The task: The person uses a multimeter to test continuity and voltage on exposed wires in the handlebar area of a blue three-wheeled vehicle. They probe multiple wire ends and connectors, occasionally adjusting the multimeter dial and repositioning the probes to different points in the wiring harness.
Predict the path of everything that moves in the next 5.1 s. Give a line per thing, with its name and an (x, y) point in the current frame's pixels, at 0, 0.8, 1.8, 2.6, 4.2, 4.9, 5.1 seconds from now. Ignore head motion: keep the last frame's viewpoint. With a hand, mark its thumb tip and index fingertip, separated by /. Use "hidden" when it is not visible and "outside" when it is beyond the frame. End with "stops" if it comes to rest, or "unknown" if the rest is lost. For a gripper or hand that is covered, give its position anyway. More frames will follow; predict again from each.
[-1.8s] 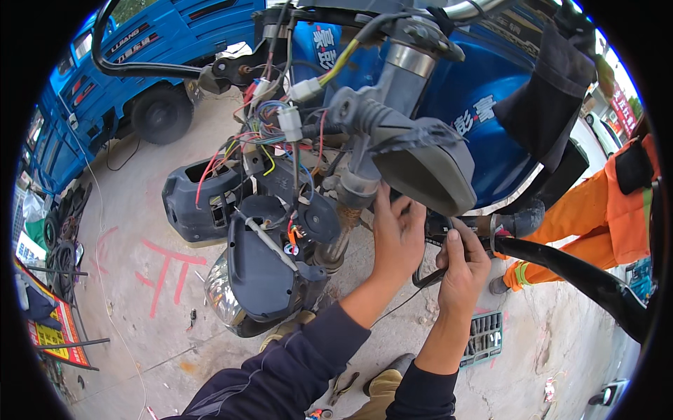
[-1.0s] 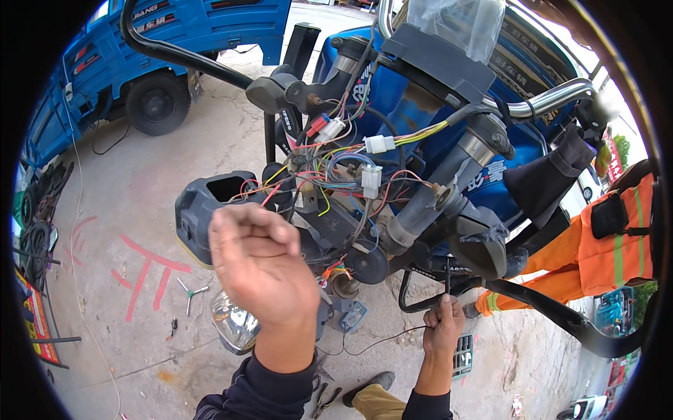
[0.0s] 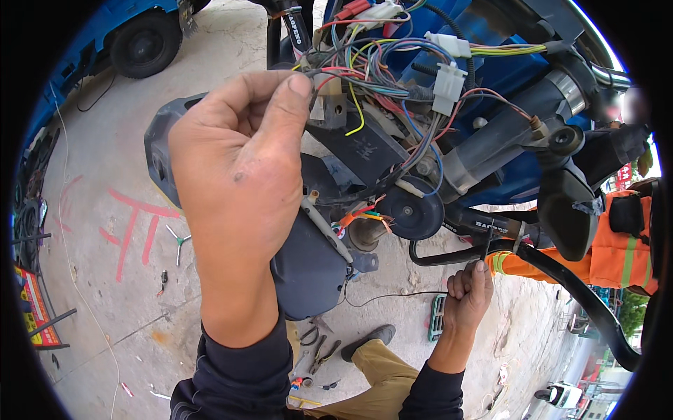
black multimeter probe: (487, 248) (488, 249) (447, 217) (393, 307) stops
multicoloured wiring harness with white connector: (400, 82) (401, 83) (385, 74) (386, 73) (407, 78) (400, 79) (403, 87)
left hand: (302, 83)/(302, 87) (316, 79)/(311, 83) (302, 66)/(303, 66) (320, 62)/(323, 57) (371, 80)/(359, 77) (354, 70)/(344, 65) (346, 69)/(350, 72)
right hand: (480, 262)/(475, 271) (484, 264)/(478, 271) (445, 212)/(425, 212) (471, 133)/(462, 121) (492, 197)/(492, 165) (441, 143)/(418, 122) (432, 147)/(420, 132)

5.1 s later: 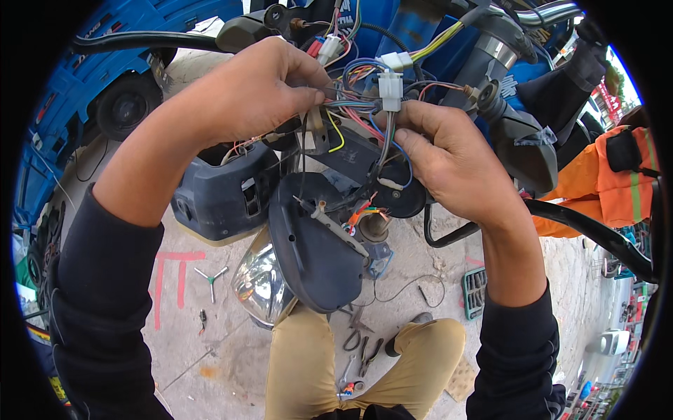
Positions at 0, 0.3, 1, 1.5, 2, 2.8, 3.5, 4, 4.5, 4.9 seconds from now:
grey taped test probe: (339, 231) (339, 231) (339, 231) (339, 231) (339, 231) (339, 231) (339, 231) (339, 231) (324, 224) (380, 304)
multicoloured wiring harness with white connector: (365, 97) (366, 101) (363, 94) (368, 108) (361, 103) (365, 114) (365, 103) (361, 97) stops
left hand: (317, 97)/(321, 97) (320, 107)/(319, 104) (322, 99)/(312, 94) (322, 102)/(329, 100) (303, 109)/(313, 99) (311, 128)/(312, 120) (311, 117)/(314, 107) (277, 210)/(278, 204) (291, 184)/(290, 192) (245, 153)/(260, 148)
right hand: (400, 138)/(389, 129) (390, 145)/(386, 123) (399, 124)/(392, 112) (409, 149)/(391, 136) (395, 148)/(391, 135) (386, 158)/(381, 137) (402, 139)/(394, 120) (407, 221)/(405, 199) (326, 236)/(332, 218) (378, 310)/(381, 302)

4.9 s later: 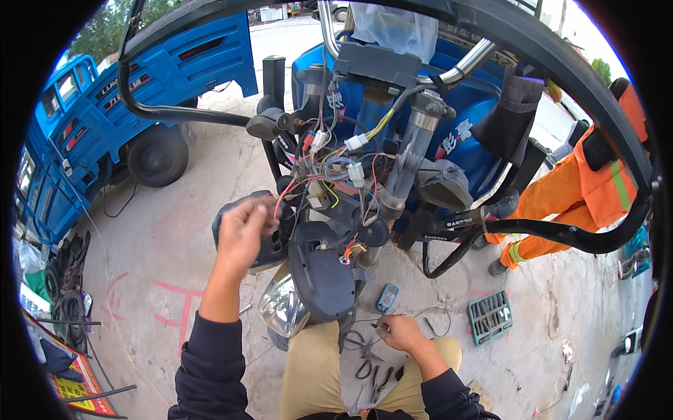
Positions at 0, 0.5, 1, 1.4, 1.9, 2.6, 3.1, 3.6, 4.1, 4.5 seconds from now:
grey taped test probe: (382, 328) (364, 341) (364, 341) (364, 341) hidden hidden hidden hidden hidden hidden
multicoloured wiring harness with white connector: (336, 170) (336, 173) (335, 165) (336, 167) (333, 164) (338, 160) (343, 152) (338, 154) stops
left hand: (271, 207)/(280, 205) (308, 193)/(307, 174) (307, 170)/(315, 167) (300, 158)/(301, 149) (314, 208)/(315, 191) (344, 165)/(344, 166) (338, 167)/(339, 167) (330, 161)/(335, 172) (327, 158)/(340, 158) (331, 163)/(335, 158)
right hand: (380, 331)/(382, 325) (401, 212)/(394, 201) (357, 194)/(360, 185) (354, 185)/(353, 175) (355, 172)/(359, 175) (352, 171)/(354, 173) (361, 153)/(367, 154) (360, 164)/(364, 166) (355, 167)/(360, 172) (356, 171)/(360, 174)

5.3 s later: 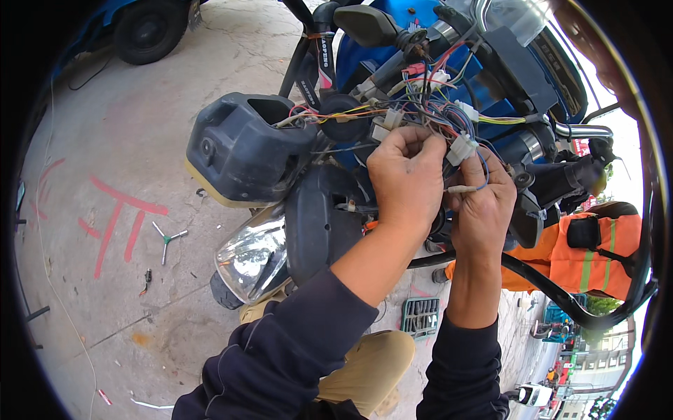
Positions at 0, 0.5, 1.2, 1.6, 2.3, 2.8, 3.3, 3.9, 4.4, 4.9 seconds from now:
multicoloured wiring harness with white connector: (442, 124) (441, 126) (438, 129) (440, 131) (434, 130) (434, 130) (436, 129) (436, 139) (445, 132) (442, 137)
left hand: (436, 135)/(436, 137) (434, 152)/(424, 142) (409, 193)/(417, 191) (435, 145)/(440, 145) (424, 135)/(424, 135) (423, 132)/(424, 137) (415, 149)/(415, 159) (427, 163)/(424, 175) (428, 207)/(426, 214) (436, 192)/(424, 210)
right hand: (468, 146)/(453, 149) (464, 150)/(451, 152) (459, 153)/(451, 149) (451, 162)/(446, 158) (443, 182)/(443, 166) (442, 175)/(438, 160) (449, 172)/(449, 158) (443, 173)/(447, 169) (458, 157)/(456, 156) (454, 159)/(451, 163)

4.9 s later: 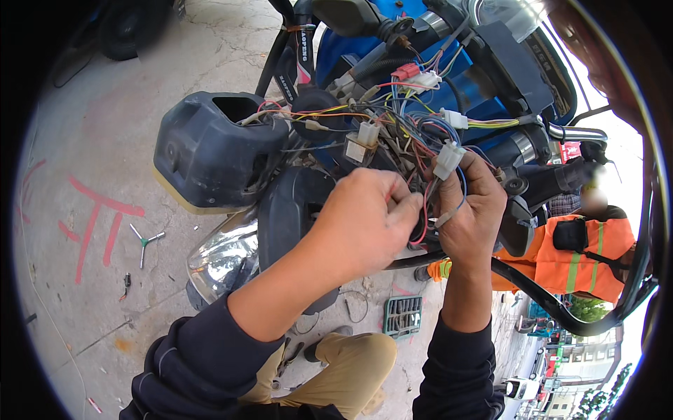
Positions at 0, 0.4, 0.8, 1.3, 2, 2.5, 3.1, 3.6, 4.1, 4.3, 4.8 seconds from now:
multicoloured wiring harness with white connector: (426, 136) (424, 140) (418, 140) (363, 130) (356, 122) (367, 139) (374, 143) (379, 141) (388, 137) (392, 137) (394, 141)
left hand: (417, 197)/(404, 216) (368, 185)/(375, 190) (357, 185)/(372, 180) (405, 171)/(387, 178) (366, 158)/(358, 166) (372, 178)/(371, 176) (350, 179)/(344, 179) (305, 172)/(326, 153) (320, 184)/(319, 170) (324, 214)/(324, 202) (314, 210)/(324, 182)
right hand: (438, 162)/(436, 165) (436, 172)/(438, 163) (441, 203)/(440, 177) (379, 245)/(383, 214) (419, 221)/(430, 205) (406, 195)/(408, 182) (410, 200)/(417, 177) (409, 200)/(417, 176) (424, 211)/(435, 188) (401, 252)/(418, 228) (337, 289)/(356, 268)

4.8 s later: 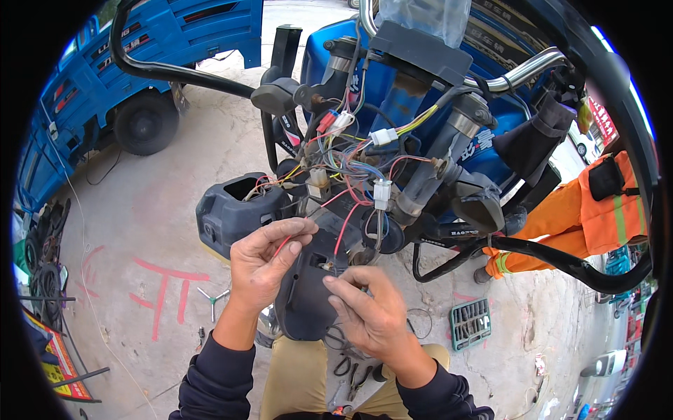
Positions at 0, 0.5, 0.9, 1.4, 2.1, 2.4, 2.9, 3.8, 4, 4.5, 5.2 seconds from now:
black multimeter probe: (411, 327) (411, 327) (411, 327) (411, 327) (411, 327) (411, 322) (428, 323) (431, 301) (406, 323) (406, 306) (383, 305)
multicoloured wiring harness with white connector: (360, 172) (364, 175) (359, 173) (335, 160) (321, 156) (316, 155) (308, 152) (351, 173) (356, 172) (344, 173) hidden
left hand: (300, 246)/(303, 225) (290, 247)/(290, 233) (302, 243)/(318, 225) (278, 235)/(291, 215) (256, 217)/(234, 196) (232, 192)/(219, 167) (233, 213)/(250, 197) (287, 149)/(297, 148) (295, 141)/(307, 146) (303, 153)/(301, 153) (205, 127)/(196, 112)
right hand: (331, 299)/(328, 279) (342, 309)/(338, 295) (350, 311)/(355, 301) (312, 353)/(334, 324) (378, 346)/(377, 346) (398, 327)/(402, 326) (417, 324)/(419, 320) (419, 298)/(418, 276) (392, 318)/(395, 306) (393, 304)/(396, 311) (362, 304)/(366, 309)

